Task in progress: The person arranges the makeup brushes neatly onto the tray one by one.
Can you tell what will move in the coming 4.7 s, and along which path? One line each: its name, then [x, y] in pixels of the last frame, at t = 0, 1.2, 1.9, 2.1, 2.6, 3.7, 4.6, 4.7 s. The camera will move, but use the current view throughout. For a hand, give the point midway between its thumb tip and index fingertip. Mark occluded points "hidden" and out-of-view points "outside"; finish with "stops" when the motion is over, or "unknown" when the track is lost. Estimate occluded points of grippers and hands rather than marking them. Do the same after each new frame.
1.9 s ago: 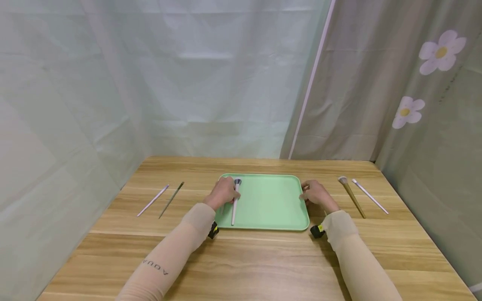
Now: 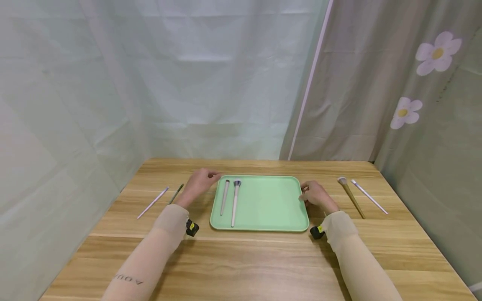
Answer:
thin dark green spoolie brush: [173, 197] [173, 197] [173, 197] [173, 197] [172, 200] [175, 196] [183, 193] [186, 192]
left hand: [212, 176] [186, 170] [173, 184] [171, 187] [169, 189] [167, 193] [176, 189] [178, 188]

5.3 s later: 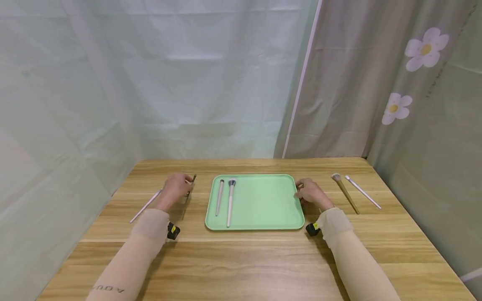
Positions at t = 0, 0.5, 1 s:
thin dark green spoolie brush: [190, 189] [200, 188] [212, 188]
left hand: [183, 185] [194, 183] [205, 183]

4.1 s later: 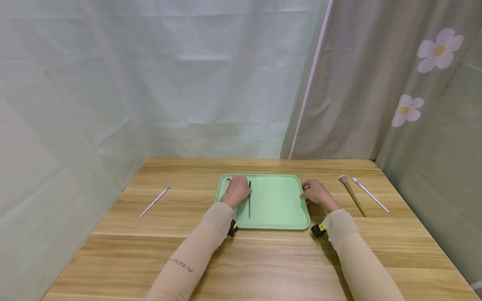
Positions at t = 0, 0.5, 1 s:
left hand: [238, 192] [234, 171] [218, 169]

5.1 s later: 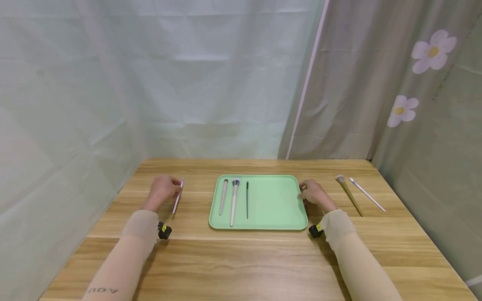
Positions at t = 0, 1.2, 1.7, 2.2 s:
slim lavender makeup brush: [178, 196] [205, 189] [218, 189] [232, 191]
left hand: [172, 188] [199, 180] [212, 179] [225, 182]

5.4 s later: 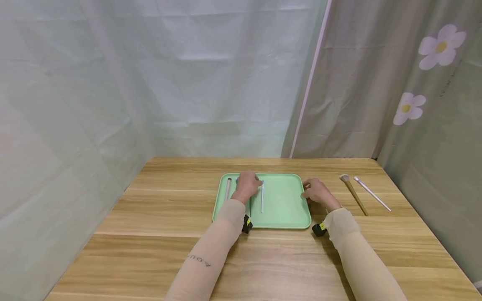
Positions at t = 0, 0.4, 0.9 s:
left hand: [253, 186] [250, 175] [234, 169]

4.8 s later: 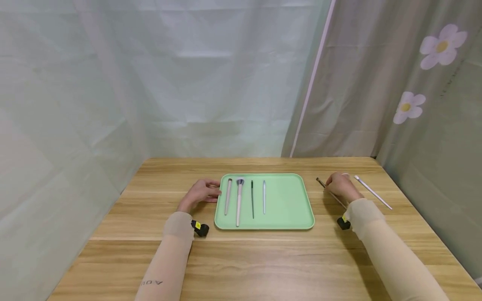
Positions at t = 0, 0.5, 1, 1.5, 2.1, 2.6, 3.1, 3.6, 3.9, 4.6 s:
slim rose-gold makeup brush: [332, 195] [332, 194] [331, 193] [330, 193] [324, 191] [311, 189] [297, 193] [287, 196] [282, 199] [279, 201]
right hand: [319, 189] [320, 190] [321, 189] [316, 187] [310, 185] [299, 183] [285, 187] [275, 190] [272, 193] [269, 197]

